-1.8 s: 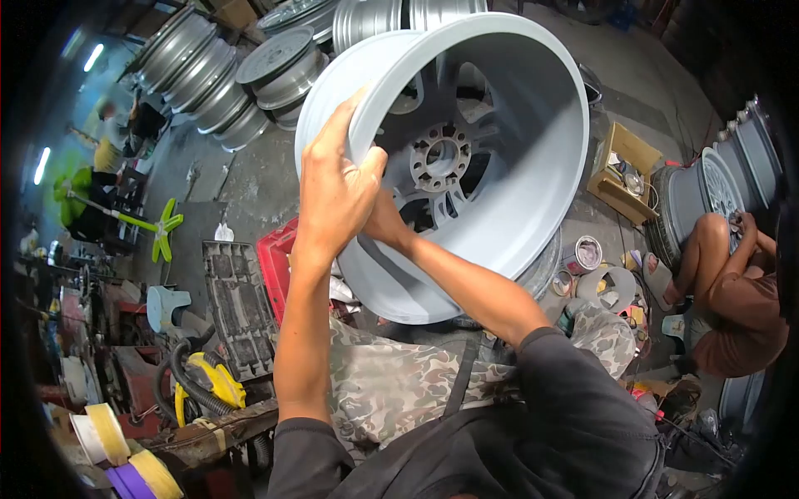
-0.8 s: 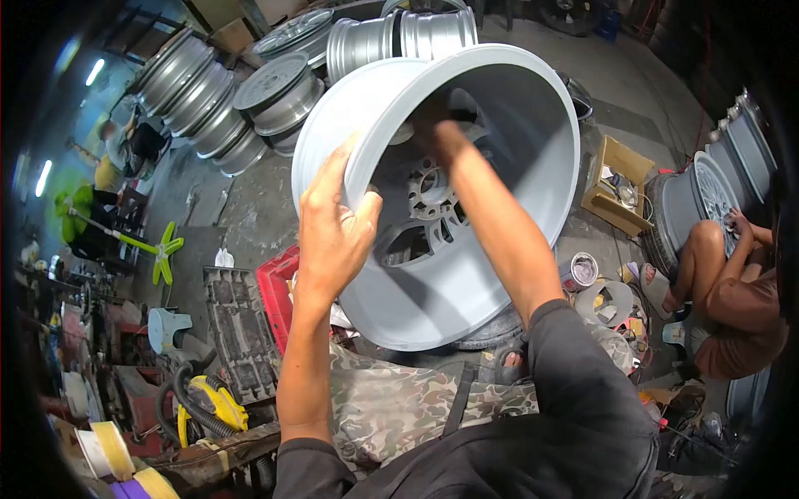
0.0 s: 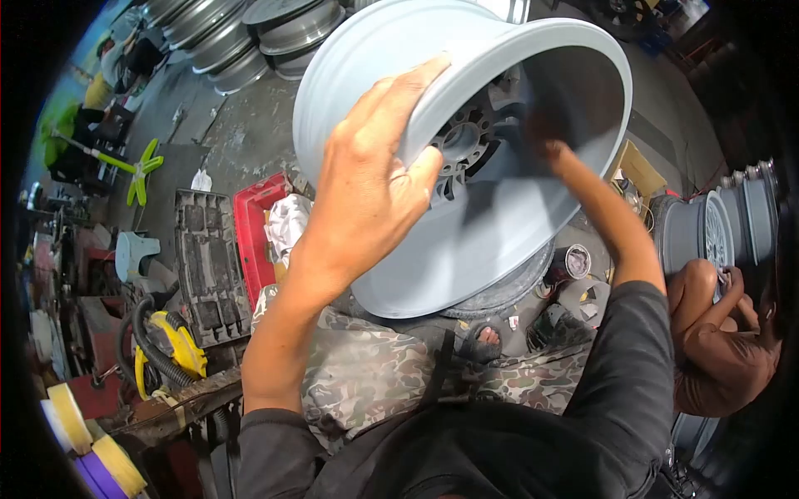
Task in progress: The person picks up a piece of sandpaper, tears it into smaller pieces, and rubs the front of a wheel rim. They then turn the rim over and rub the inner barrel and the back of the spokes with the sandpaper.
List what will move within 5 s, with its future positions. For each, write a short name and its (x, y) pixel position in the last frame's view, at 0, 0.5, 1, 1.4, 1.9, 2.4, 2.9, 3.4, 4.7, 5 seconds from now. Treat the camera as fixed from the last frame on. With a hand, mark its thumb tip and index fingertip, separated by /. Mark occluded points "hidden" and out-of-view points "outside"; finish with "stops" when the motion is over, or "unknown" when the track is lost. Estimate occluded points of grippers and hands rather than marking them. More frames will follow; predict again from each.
grey alloy wheel rim: (459, 152) (446, 159) (447, 165) (448, 169) (452, 169) (481, 185) (485, 187) (473, 182) (465, 150) (458, 148)
purple sandpaper piece: hidden (495, 186) (407, 225) (464, 194) (494, 195) (407, 273) (395, 237) (537, 259) (521, 327) (523, 332)
left hand: (417, 143)/(444, 65) (408, 134)/(429, 58) (411, 125)/(409, 71) (414, 116)/(416, 52) (403, 113)/(403, 54) (386, 98)/(382, 46) (390, 98)/(385, 50) (372, 89)/(357, 43) (334, 75)/(316, 50) (319, 73)/(306, 50)
right hand: (525, 131)/(523, 124) (492, 194)/(490, 191) (413, 229)/(406, 223) (459, 209)/(459, 193) (491, 208)/(484, 199) (439, 287)/(417, 268) (421, 251)/(409, 241) (546, 271)/(543, 259) (528, 341)/(529, 338) (530, 364)/(532, 364)

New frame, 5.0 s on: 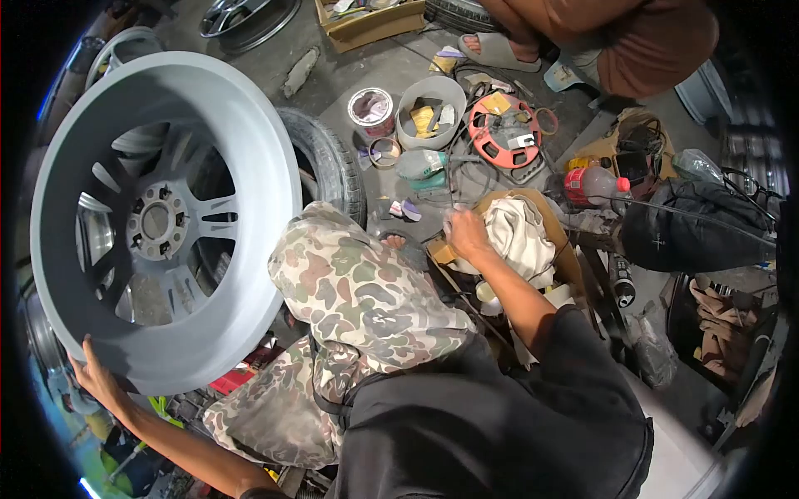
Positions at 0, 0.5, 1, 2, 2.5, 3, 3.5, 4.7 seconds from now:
grey alloy wheel rim: (166, 222) (164, 222) (163, 223) (167, 229) (171, 228) (169, 228) (166, 226) (144, 274)
purple sandpaper piece: (409, 210) (409, 210) (409, 210) (409, 210) (409, 210) (409, 210) (392, 207) (267, 158)
right hand: (447, 226)/(451, 221) (441, 187)/(445, 186) (432, 106)/(433, 107) (402, 157)/(406, 151) (432, 238)/(442, 223) (477, 243)/(481, 240) (402, 210)/(404, 208) (282, 153)/(270, 149)

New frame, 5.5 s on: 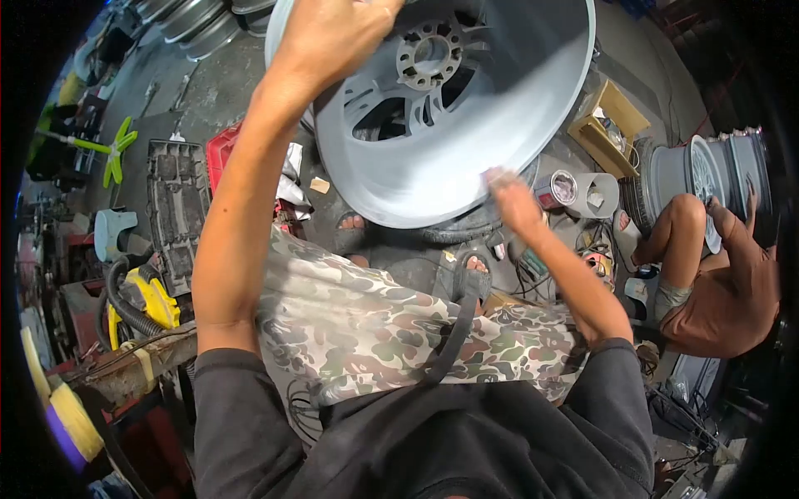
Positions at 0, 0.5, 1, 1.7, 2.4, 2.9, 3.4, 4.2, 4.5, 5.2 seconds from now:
grey alloy wheel rim: (433, 77) (420, 72) (415, 61) (403, 49) (392, 46) (393, 40) (395, 46) (406, 61) stops
purple sandpaper piece: (493, 177) (483, 158) (465, 159) (483, 123) (444, 131) (401, 150) (377, 145) (406, 145) (417, 146) (376, 82)
left hand: outside outside outside outside (373, 3)/outside outside outside stops
right hand: (491, 196)/(477, 176) (480, 176)/(467, 158) (470, 174)/(453, 155) (477, 142)/(470, 129) (452, 143)/(441, 137) (408, 153)/(397, 146) (386, 156)/(380, 151) (337, 80)/(330, 84) (404, 158)/(397, 154) (344, 106)/(337, 103)

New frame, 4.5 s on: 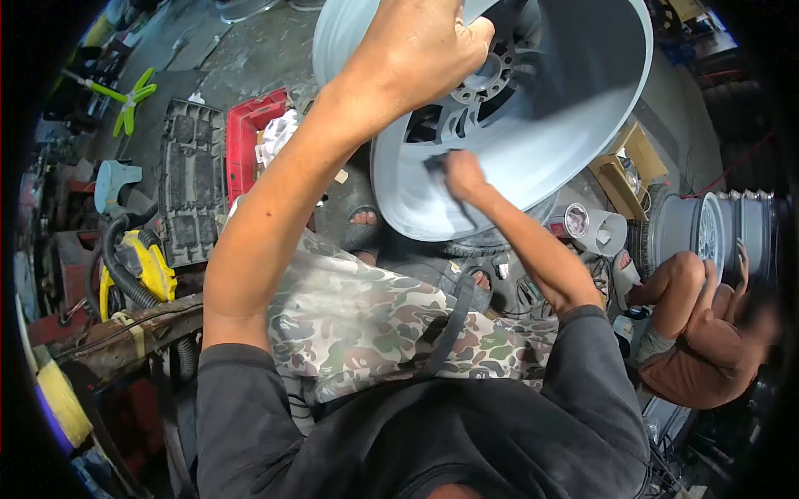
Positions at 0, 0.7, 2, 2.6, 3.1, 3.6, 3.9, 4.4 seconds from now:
grey alloy wheel rim: (484, 87) (490, 90) (492, 96) (482, 94) (486, 84) (492, 86) (529, 101) (530, 134)
purple sandpaper piece: (447, 156) (437, 94) (414, 87) (538, 173) (487, 197) (439, 218) (630, 38) (483, 229)
left hand: (469, 18)/outside (469, 13)/outside outside outside outside outside (537, 29)/(533, 0) (537, 44)/(543, 31)
right hand: (431, 166)/(425, 160) (399, 110)/(390, 104) (406, 115)/(391, 83) (536, 190)/(531, 173) (498, 212)/(490, 194) (458, 222)/(453, 222) (635, 48)/(622, 32) (489, 239)/(487, 226)

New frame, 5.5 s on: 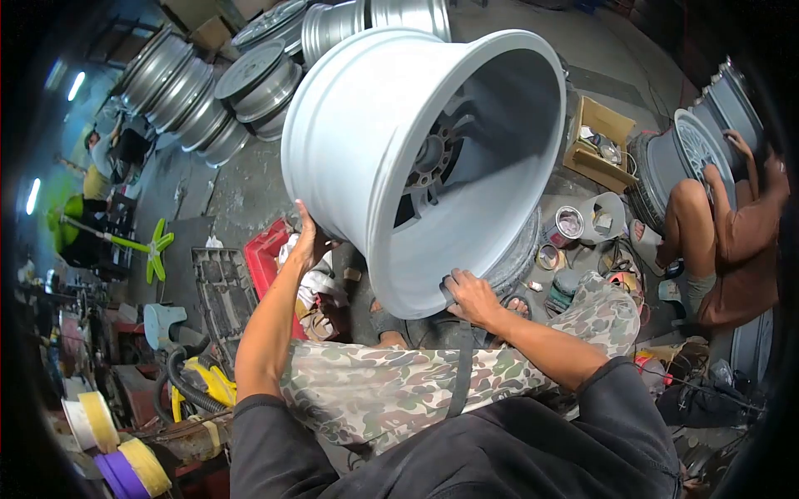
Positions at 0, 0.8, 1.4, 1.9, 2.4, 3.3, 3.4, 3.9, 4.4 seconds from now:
grey alloy wheel rim: (422, 165) (457, 147) (439, 164) (450, 168) (409, 145) (384, 137) (386, 137) (368, 138) (370, 140)
purple sandpaper piece: (448, 284) (409, 269) (407, 254) (405, 244) (512, 151) (448, 203) (377, 222) (400, 219) (456, 181)
left hand: (294, 201)/(330, 205) (314, 97)/(314, 117) (297, 123)/(290, 126) (415, 154)/(442, 92) (332, 77)/(322, 61) (332, 84)/(329, 52) (333, 85)/(330, 52) (337, 85)/(329, 57) (335, 87)/(326, 60)
right hand: (453, 306)/(451, 284) (398, 295)/(398, 267) (482, 284)/(477, 277) (415, 261)/(403, 243) (514, 175)/(504, 162) (448, 203)/(449, 202) (392, 230)/(388, 226) (407, 217)/(407, 216) (448, 195)/(451, 194)

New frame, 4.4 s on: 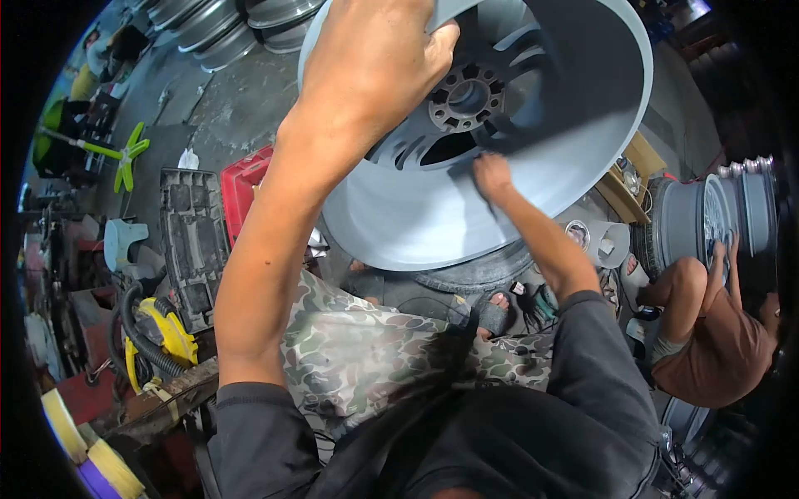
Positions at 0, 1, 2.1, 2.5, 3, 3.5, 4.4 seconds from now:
grey alloy wheel rim: (472, 112) (479, 112) (470, 109) (474, 113) (466, 119) (459, 125) (482, 131)
purple sandpaper piece: (482, 156) (486, 144) (423, 173) (395, 187) (556, 159) (468, 206) (394, 237)
left hand: (451, 17)/outside (448, 10)/outside (433, 6)/outside (436, 7)/outside (434, 6)/outside (430, 23)/outside (425, 29)/outside
right hand: (469, 168)/(471, 168) (477, 165)/(481, 152) (552, 125)/(549, 122) (414, 200)/(406, 187) (553, 178)/(544, 157) (472, 215)/(461, 198) (423, 250)/(397, 229)

